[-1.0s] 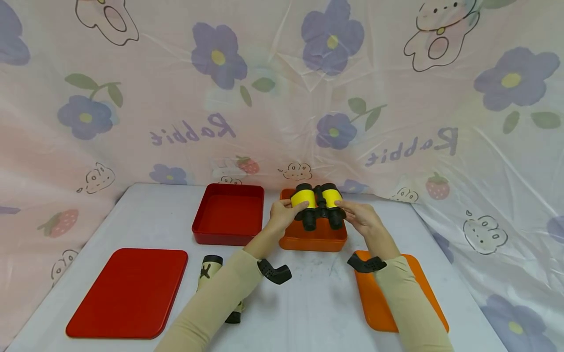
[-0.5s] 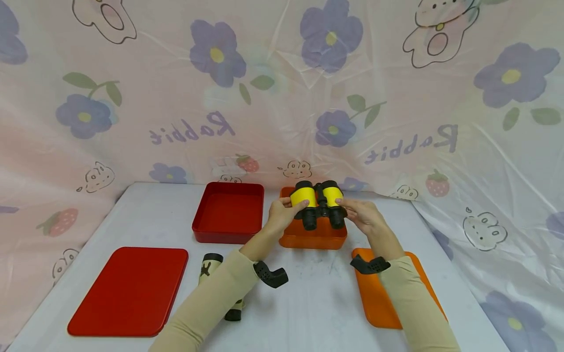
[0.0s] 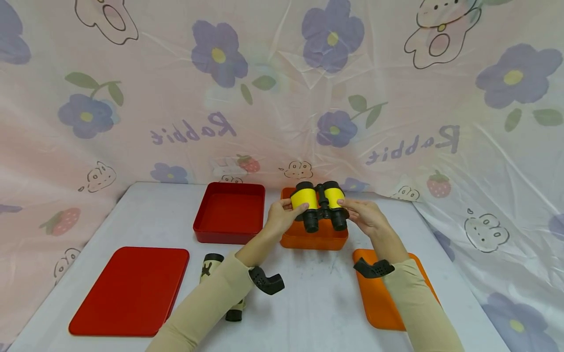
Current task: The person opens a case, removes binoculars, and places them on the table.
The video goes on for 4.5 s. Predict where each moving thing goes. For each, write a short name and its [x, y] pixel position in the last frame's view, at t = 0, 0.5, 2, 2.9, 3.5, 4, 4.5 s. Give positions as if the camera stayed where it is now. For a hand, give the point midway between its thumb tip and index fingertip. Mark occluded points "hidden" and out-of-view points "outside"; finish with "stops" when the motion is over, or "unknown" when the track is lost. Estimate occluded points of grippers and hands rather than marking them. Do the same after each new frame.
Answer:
yellow and black binoculars: [320, 205] [320, 206] [321, 215] [320, 223] [322, 233] [320, 238] [318, 244]
left hand: [301, 202] [301, 203] [301, 211] [300, 219] [300, 229] [300, 235] [299, 241]
right hand: [344, 201] [345, 202] [348, 211] [346, 224] [346, 233] [346, 238] [344, 244]

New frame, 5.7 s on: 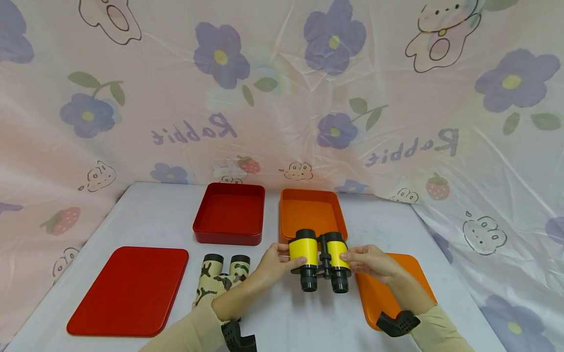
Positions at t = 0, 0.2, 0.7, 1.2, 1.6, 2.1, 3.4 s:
yellow and black binoculars: [320, 258] [320, 259] [319, 263] [319, 267] [319, 272] [320, 277] hidden
left hand: [300, 256] [300, 257] [300, 261] [301, 265] [301, 270] [301, 275] unknown
right hand: [343, 259] [342, 260] [342, 264] [343, 266] [343, 269] [343, 276] unknown

